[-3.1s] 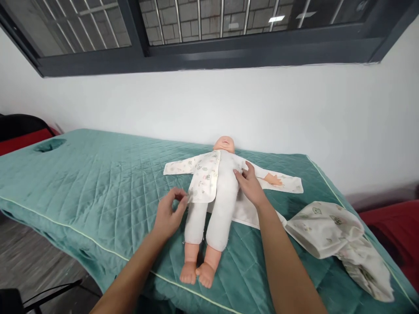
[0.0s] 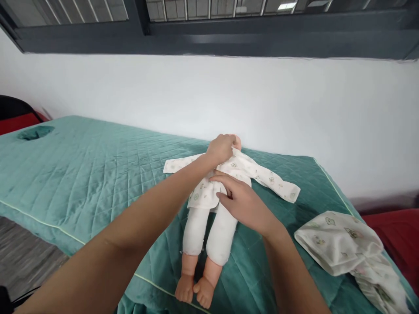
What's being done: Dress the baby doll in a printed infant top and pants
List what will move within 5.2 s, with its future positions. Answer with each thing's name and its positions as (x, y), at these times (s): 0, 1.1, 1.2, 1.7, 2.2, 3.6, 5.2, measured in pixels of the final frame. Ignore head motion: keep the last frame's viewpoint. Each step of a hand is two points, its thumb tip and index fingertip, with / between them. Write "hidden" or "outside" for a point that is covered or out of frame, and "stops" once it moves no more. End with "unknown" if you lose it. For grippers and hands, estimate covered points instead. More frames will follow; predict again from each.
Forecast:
baby doll with white cloth body: (217, 197) (217, 197) (217, 197) (217, 197) (217, 197) (217, 197) (225, 187)
left hand: (228, 147)/(237, 147) (191, 192)/(197, 193) (191, 193)/(197, 194) (189, 197)/(195, 198) (192, 207)/(196, 199) (187, 201)/(186, 206) (212, 156)/(220, 158)
right hand: (222, 192)/(207, 180) (276, 186)/(277, 182) (281, 186)/(282, 181) (283, 184)/(290, 175) (282, 193)/(295, 181) (258, 224)/(254, 202) unknown

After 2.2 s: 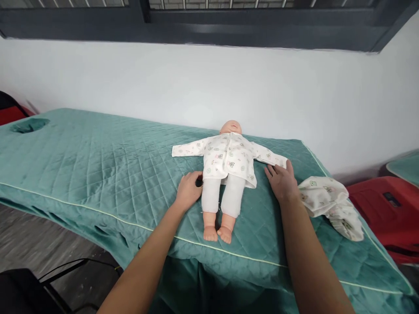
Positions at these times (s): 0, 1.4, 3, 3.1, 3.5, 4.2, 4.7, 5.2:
baby doll with white cloth body: (227, 173) (227, 173) (229, 165) stops
white printed infant top: (229, 157) (229, 158) (232, 150) stops
left hand: (202, 182)/(205, 176) (198, 178)/(198, 181) (217, 139)/(224, 141) (217, 139)/(224, 140) (217, 138)/(223, 139) (190, 134)/(193, 133) (181, 135)/(184, 133) (178, 138)/(175, 134)
right hand: (277, 166)/(287, 157) (259, 190)/(255, 173) unknown

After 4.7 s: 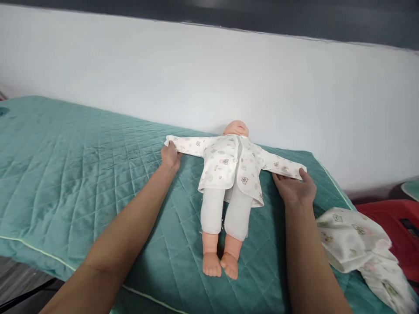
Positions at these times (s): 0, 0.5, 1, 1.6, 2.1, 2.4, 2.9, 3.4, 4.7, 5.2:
left hand: (171, 140)/(175, 138) (168, 144)/(164, 138) (213, 161)/(220, 154) (223, 186)/(237, 165) (218, 169)/(227, 162) (222, 170)/(219, 155) (199, 154)/(196, 145) (187, 151)/(184, 142) (201, 155)/(206, 147) (208, 157)/(213, 149)
right hand: (299, 169)/(294, 162) (310, 174)/(312, 168) (241, 181)/(243, 158) (246, 176)/(246, 169) (257, 171)/(258, 174) (259, 172)/(261, 172) (277, 172)/(279, 171) (277, 173)/(281, 168) (262, 182)/(259, 163) (263, 183)/(257, 164)

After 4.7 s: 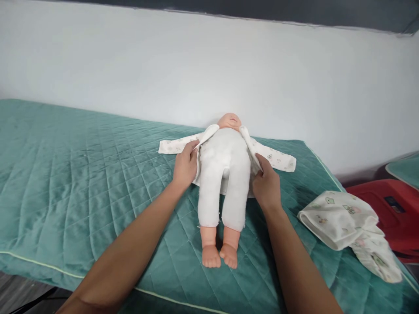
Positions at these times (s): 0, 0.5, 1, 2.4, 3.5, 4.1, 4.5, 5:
white printed infant top: (227, 155) (227, 155) (246, 196) stops
white printed infant pants: (348, 229) (348, 229) (348, 229) (275, 243) hidden hidden hidden hidden
left hand: (196, 149)/(201, 142) (202, 151)/(208, 143) (189, 170)/(194, 161) unknown
right hand: (258, 172)/(254, 154) (259, 173)/(252, 155) (269, 203)/(264, 185) unknown

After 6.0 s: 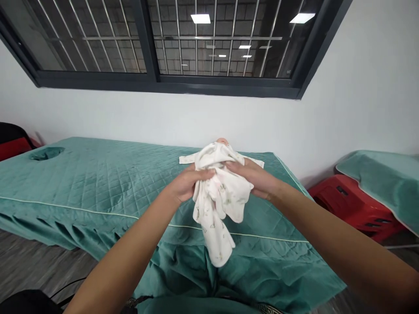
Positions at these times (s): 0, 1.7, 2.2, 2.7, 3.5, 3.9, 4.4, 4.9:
baby doll with white cloth body: (221, 161) (221, 161) (221, 161) (221, 161) (219, 166) (219, 167) (221, 170) (221, 170)
white printed infant pants: (220, 192) (224, 197) (221, 215) (223, 204) (223, 192) (218, 191) (214, 189) (214, 186)
left hand: (217, 174)/(221, 166) (229, 179)/(230, 178) (227, 198)/(226, 198) (230, 194)/(233, 190) (229, 175)/(231, 173) (219, 173)/(223, 169) (219, 171)/(220, 170) (215, 168)/(216, 167)
right hand: (225, 164)/(218, 169) (232, 182)/(228, 180) (227, 203)/(224, 198) unknown

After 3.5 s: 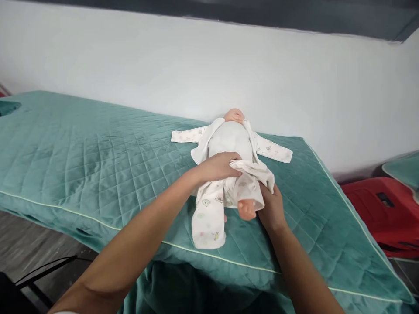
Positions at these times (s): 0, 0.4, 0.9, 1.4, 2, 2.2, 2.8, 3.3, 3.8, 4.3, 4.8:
white printed infant pants: (228, 196) (220, 195) (215, 194) (216, 191) (217, 193) (216, 192) (222, 187) (221, 183) (221, 184) (219, 185) (223, 203)
left hand: (243, 174)/(246, 168) (227, 169)/(233, 160) (226, 165)/(228, 161) (220, 158)/(222, 157) (220, 168)/(222, 161) (220, 161)/(220, 157) (223, 169)/(224, 165) (222, 164)/(225, 158) (218, 167)/(220, 164) (217, 159)/(219, 162) (219, 186)/(219, 183)
right hand: (255, 180)/(254, 173) (255, 187)/(260, 176) (222, 144)/(232, 161) (221, 169)/(225, 172) (227, 166)/(235, 167) (221, 181)/(221, 178) (230, 156)/(230, 158) (223, 165)/(220, 163) (221, 167)/(216, 162) (217, 181)/(216, 180) (218, 191)/(216, 186)

